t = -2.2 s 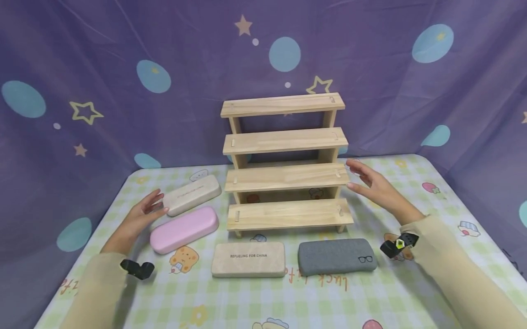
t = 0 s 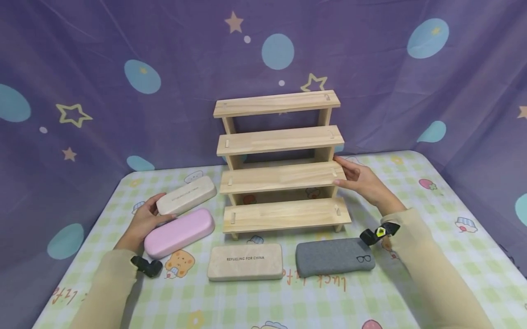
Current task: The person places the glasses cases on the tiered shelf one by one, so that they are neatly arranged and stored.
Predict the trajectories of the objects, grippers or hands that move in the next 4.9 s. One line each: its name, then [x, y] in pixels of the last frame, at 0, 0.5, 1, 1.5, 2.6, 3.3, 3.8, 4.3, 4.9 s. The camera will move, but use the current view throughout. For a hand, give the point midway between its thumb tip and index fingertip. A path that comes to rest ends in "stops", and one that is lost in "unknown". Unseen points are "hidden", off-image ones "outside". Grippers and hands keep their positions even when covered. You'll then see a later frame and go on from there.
off-white glasses case: [186, 196] [186, 197] [177, 193] [173, 178] [177, 147] [212, 127] [236, 116] [263, 105] [275, 95]
left hand: [164, 202] [165, 203] [154, 200] [149, 185] [149, 153] [183, 131] [208, 116] [234, 103] [247, 94]

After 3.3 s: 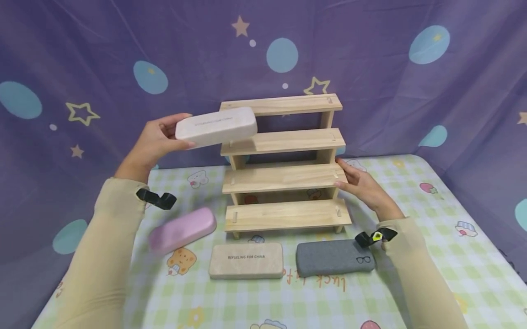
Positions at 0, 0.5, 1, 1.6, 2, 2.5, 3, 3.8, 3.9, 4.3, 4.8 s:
off-white glasses case: [217, 127] [241, 117] [266, 107] [279, 97] [283, 96] stops
left hand: [189, 130] [213, 117] [239, 104] [251, 96] [257, 95] [255, 96] [251, 93] [214, 128] [210, 138] [192, 175] [174, 208]

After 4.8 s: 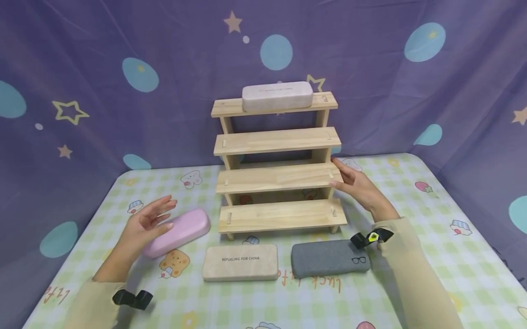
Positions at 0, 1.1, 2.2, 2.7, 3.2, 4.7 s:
pink glasses case: [176, 233] [176, 233] [177, 231] [177, 231] [174, 227] [170, 185]
left hand: [166, 209] [150, 226] [159, 235] [159, 236] [156, 231] [148, 192]

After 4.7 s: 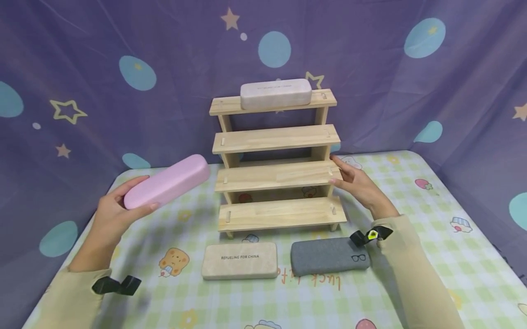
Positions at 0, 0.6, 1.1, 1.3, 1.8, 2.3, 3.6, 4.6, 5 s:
pink glasses case: [167, 184] [200, 166] [228, 149] [238, 145] [257, 137] [268, 131] [277, 131] stops
left hand: [147, 190] [178, 171] [206, 151] [216, 146] [236, 138] [247, 131] [254, 131] [224, 191] [218, 231]

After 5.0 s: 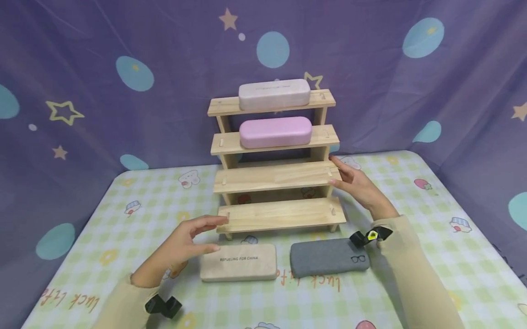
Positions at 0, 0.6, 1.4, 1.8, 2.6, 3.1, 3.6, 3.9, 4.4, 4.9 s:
beige glasses case with black lettering: [238, 262] [238, 262] [239, 262] [238, 262] [240, 262] [237, 258] [237, 241] [241, 229] [253, 209] [261, 185]
left hand: [217, 233] [212, 251] [215, 261] [217, 262] [216, 262] [211, 256] [211, 238] [214, 228] [225, 209] [234, 187]

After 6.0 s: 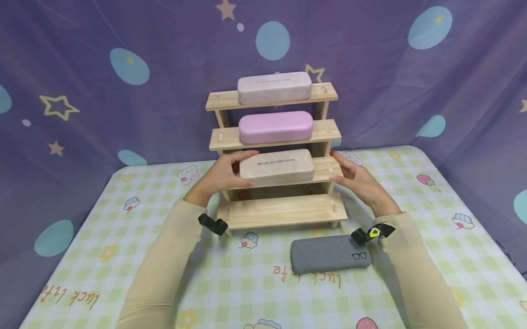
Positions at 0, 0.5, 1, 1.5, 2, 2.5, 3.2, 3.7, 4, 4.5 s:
left hand: [251, 168] [247, 167] [228, 175] [232, 190] [259, 221] [282, 240] [298, 249] [309, 252] [312, 257] [312, 258]

